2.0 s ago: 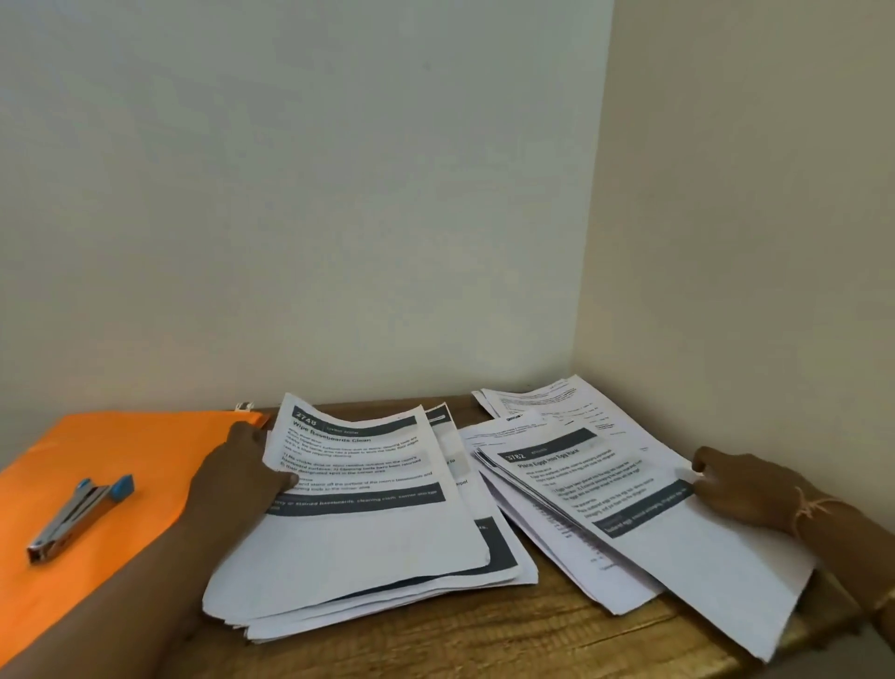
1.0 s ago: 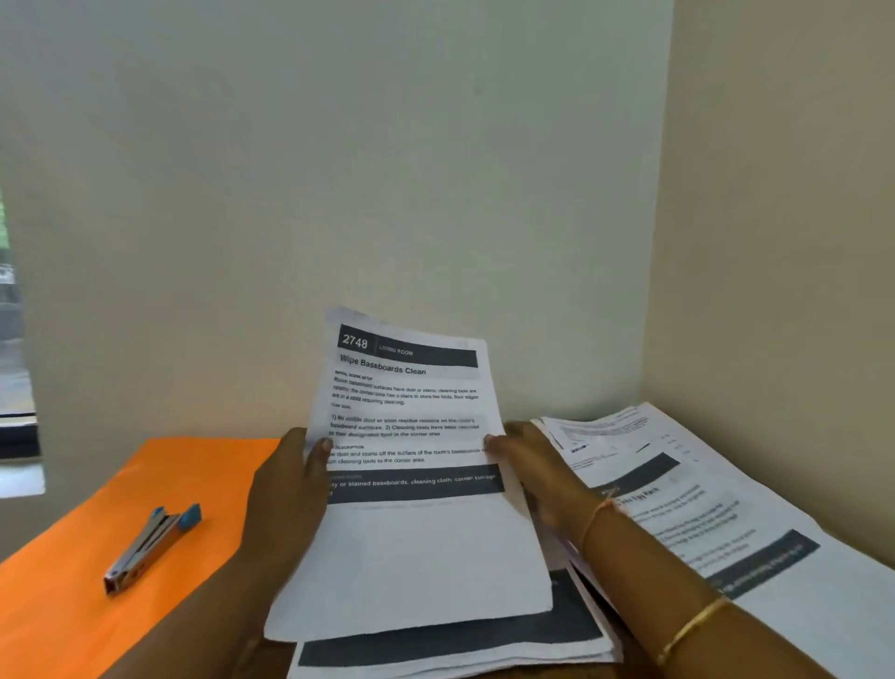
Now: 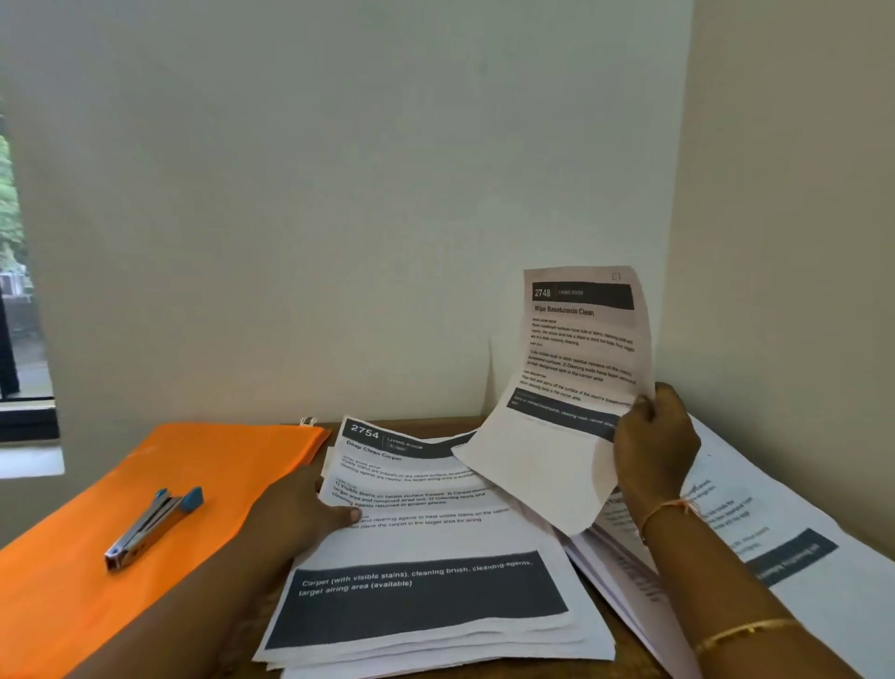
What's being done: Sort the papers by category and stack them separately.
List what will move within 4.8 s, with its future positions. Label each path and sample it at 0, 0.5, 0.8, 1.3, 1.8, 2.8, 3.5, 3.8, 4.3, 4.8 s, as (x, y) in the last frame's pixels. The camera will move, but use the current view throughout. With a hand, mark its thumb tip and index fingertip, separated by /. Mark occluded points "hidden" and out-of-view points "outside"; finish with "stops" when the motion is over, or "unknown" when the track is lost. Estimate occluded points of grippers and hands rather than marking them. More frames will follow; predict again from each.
printed sheet 2748 Wipe Baseboards Clean: (571, 402) (579, 401) (564, 402) (538, 458) hidden hidden hidden hidden hidden hidden
printed sheet 2754 Deep Clean Carpet: (420, 525) (383, 464) (390, 452) (408, 457) (432, 468) (591, 405) (592, 399) (569, 390) (549, 422) hidden
printed sheet 3639 Wipe Skincare Bottles: hidden (519, 573) (519, 573) hidden hidden (399, 502) (395, 480) (387, 478) (409, 473) (422, 475)
left hand: (364, 507)/(355, 483) (302, 424)/(296, 450) (299, 418)/(293, 442) (320, 424)/(316, 449) (347, 435)/(339, 408) (316, 443)/(325, 451) (303, 431)/(315, 437) (302, 428)/(317, 436) (314, 428)/(326, 430) (329, 426)/(325, 414)
right hand: (648, 394)/(634, 395) (658, 414)/(639, 407) (635, 420)/(617, 415) (539, 444)/(523, 431) (502, 422)/(478, 423) (644, 424)/(643, 403) (634, 422)/(640, 403) (605, 413)/(613, 396) (538, 444)/(525, 427) (511, 411)/(471, 420)

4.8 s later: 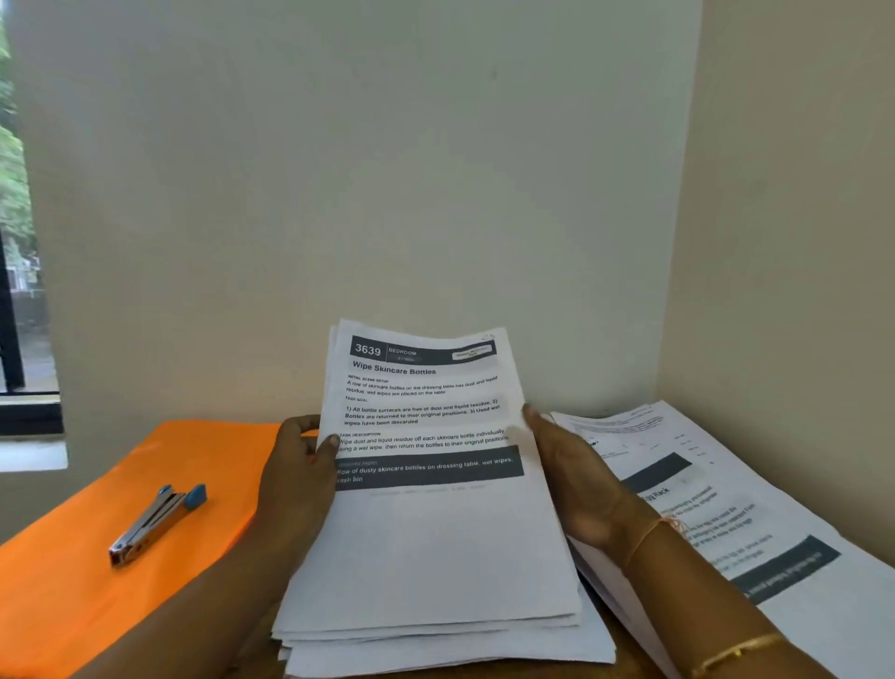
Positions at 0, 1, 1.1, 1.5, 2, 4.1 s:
printed sheet 3639 Wipe Skincare Bottles: (427, 476) (541, 443) (541, 443) (567, 428) (589, 416) (461, 428)
question sheet with handwritten lines: (468, 651) (468, 651) (468, 651) (419, 531) (397, 480) (404, 543)
left hand: (334, 426)/(330, 414) (359, 487)/(340, 492) (376, 496)/(336, 486) (353, 488)/(338, 498) (315, 422)/(314, 451) (381, 499)/(342, 463)
right hand: (515, 415)/(475, 422) (606, 450)/(588, 433) (608, 451)/(591, 432) (636, 438)/(623, 424) (659, 437)/(654, 413) (460, 433)/(459, 419)

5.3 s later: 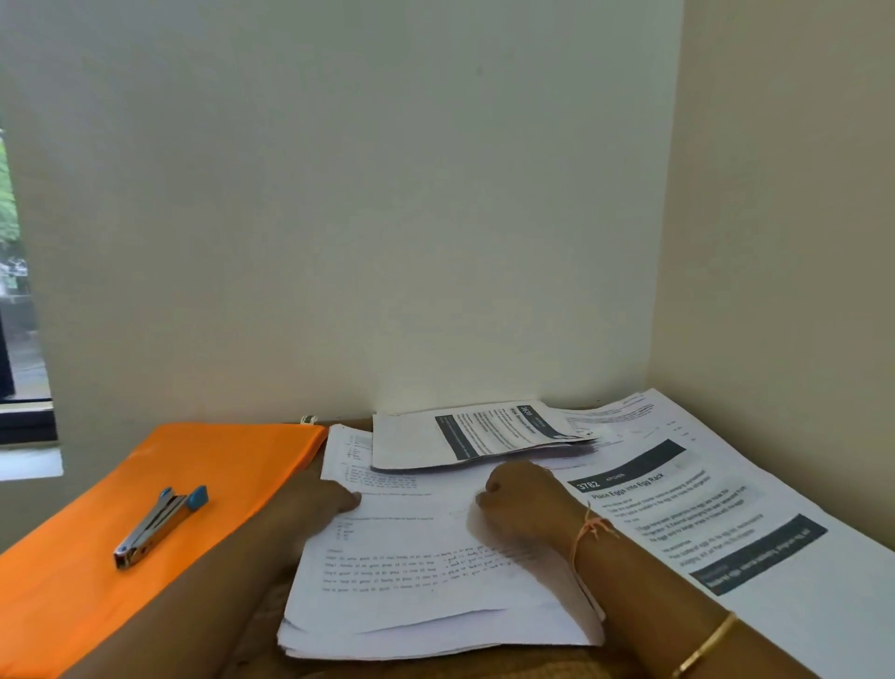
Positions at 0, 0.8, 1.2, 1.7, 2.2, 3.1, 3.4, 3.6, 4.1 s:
question sheet with handwritten lines: (427, 532) (269, 411) (372, 394) (425, 536) (400, 546) (417, 505) (419, 502) (434, 513) (460, 536)
stack of white question papers: (441, 633) (301, 437) (413, 431) (464, 569) (473, 678) outside stops
left hand: (359, 496)/(356, 485) (188, 355)/(192, 319) (301, 354)/(286, 335) (358, 484)/(338, 474) (319, 463)/(319, 447) (328, 411)/(331, 428) (333, 412)/(336, 437) (320, 423)/(325, 460) (348, 494)/(313, 455)
right hand: (487, 495)/(500, 510) (487, 460)/(481, 463) (505, 396)/(464, 423) (493, 496)/(498, 483) (498, 474)/(513, 486) (492, 435)/(481, 433) (497, 449)/(490, 439) (520, 460)/(506, 449) (535, 469)/(524, 470)

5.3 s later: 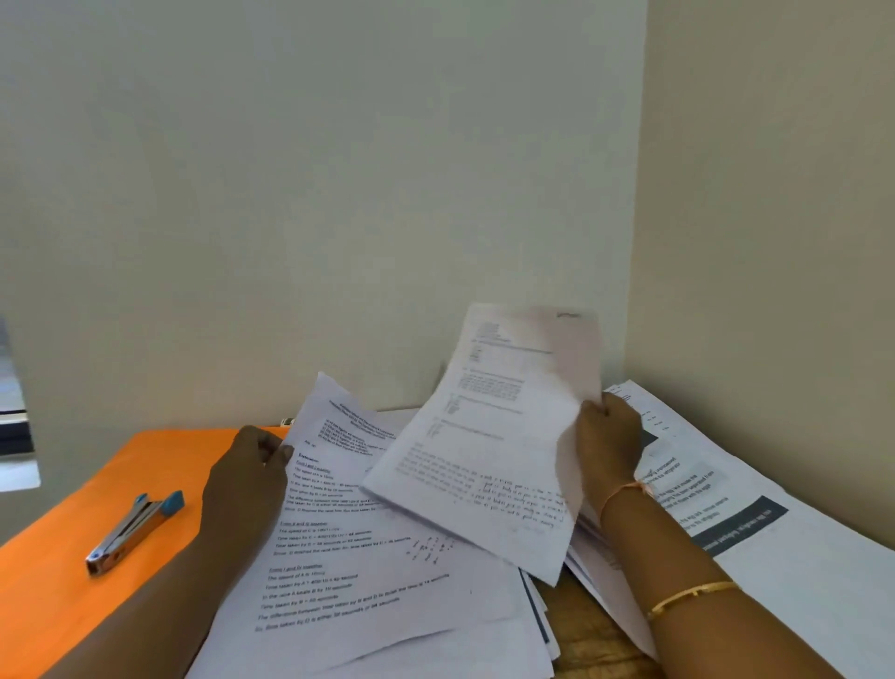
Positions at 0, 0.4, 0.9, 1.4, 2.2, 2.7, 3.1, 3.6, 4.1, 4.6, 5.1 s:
question sheet with handwritten lines: (496, 434) (561, 408) (555, 406) hidden hidden hidden hidden hidden hidden hidden hidden
solution sheet marked L5: (357, 532) (362, 499) (360, 504) (383, 511) (514, 419) (523, 417) (526, 421) (539, 414) hidden hidden hidden
question sheet with number rows: hidden hidden hidden hidden (388, 568) (361, 555) (348, 496) (347, 491) (393, 498) (417, 476) (535, 395)
left hand: (286, 440)/(280, 449) (255, 431)/(267, 442) (257, 436)/(269, 445) (291, 430)/(297, 427) (325, 494)/(282, 462) (283, 463)/(277, 482) (247, 421)/(245, 414) (235, 420)/(239, 416) (281, 432)/(286, 418) (301, 432)/(287, 417) (327, 494)/(284, 465)
right hand: (594, 409)/(577, 415) (648, 443)/(649, 421) (624, 432)/(621, 429) (483, 414)/(461, 419) (578, 437)/(573, 413) (586, 428)/(589, 406) (588, 430)/(587, 404) (593, 433)/(585, 403) (480, 458)/(457, 442) (484, 448)/(468, 426) (566, 432)/(565, 424)

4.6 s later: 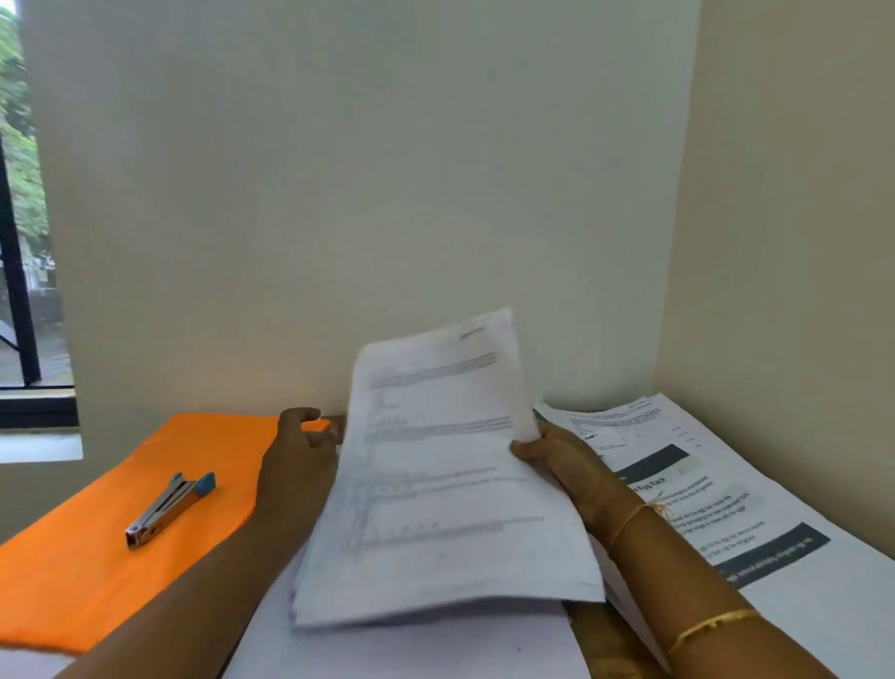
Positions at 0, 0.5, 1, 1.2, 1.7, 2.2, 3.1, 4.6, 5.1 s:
question sheet with number rows: (441, 476) (563, 402) (568, 402) (564, 402) (582, 405) (582, 407) hidden hidden hidden
math sheet with diagonal handwritten notes: (427, 644) (427, 644) (427, 644) (421, 549) (399, 499) (395, 488) (422, 506) (601, 410) (605, 403)
dense text question sheet with logo: hidden hidden hidden hidden hidden hidden hidden (403, 539) (387, 516)
left hand: (331, 424)/(318, 408) (353, 487)/(312, 455) (366, 479)/(322, 446) (362, 472)/(337, 433) (293, 448)/(304, 441) (285, 448)/(298, 436) (326, 430)/(320, 414) (329, 465)/(317, 457) (312, 415)/(308, 432)
right hand: (511, 452)/(495, 429) (595, 442)/(594, 433) (601, 444)/(603, 432) (599, 441)/(598, 432) (644, 432)/(649, 404) (625, 439)/(621, 411) (509, 412)/(471, 427) (659, 435)/(666, 409) (661, 426)/(669, 400)

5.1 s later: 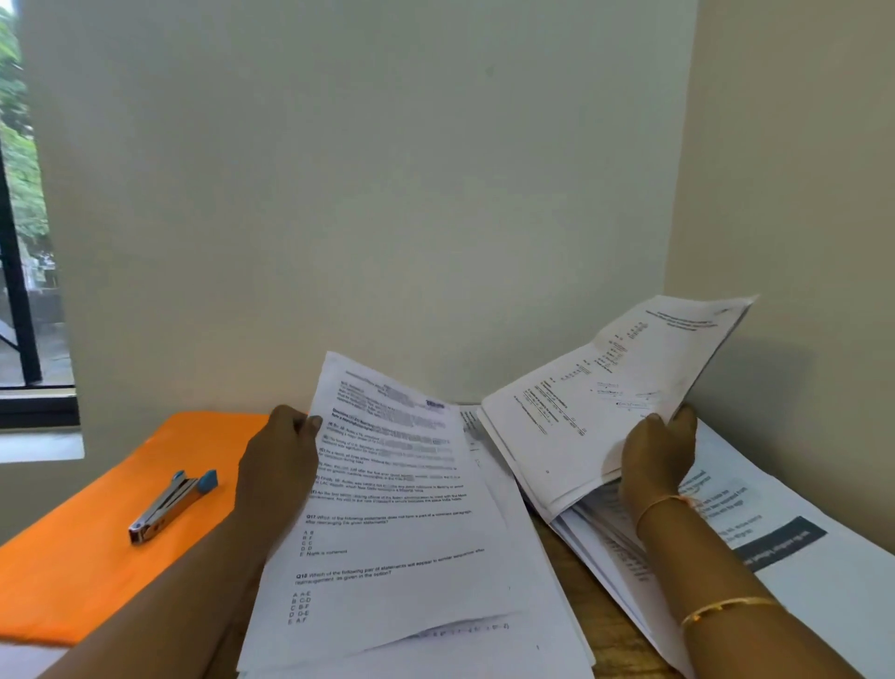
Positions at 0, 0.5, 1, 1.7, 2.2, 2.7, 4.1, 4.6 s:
math sheet with diagonal handwritten notes: (604, 399) (597, 398) (580, 401) (541, 401) (449, 440) (480, 447) (864, 395) outside
dense text question sheet with logo: (389, 511) (394, 493) (382, 528) (401, 549) (422, 558) stops
bundle of printed sheets headed 3782: (762, 546) (762, 546) (762, 546) (762, 546) (762, 546) (762, 546) (764, 536) (724, 474)
left hand: (313, 412)/(310, 429) (309, 398)/(307, 406) (317, 428)/(311, 435) (324, 462)/(312, 448) unknown
right hand: (660, 421)/(667, 395) (638, 415)/(645, 386) (629, 416)/(632, 388) (589, 436)/(583, 414) (522, 447)/(514, 427) (547, 440)/(533, 433) outside outside

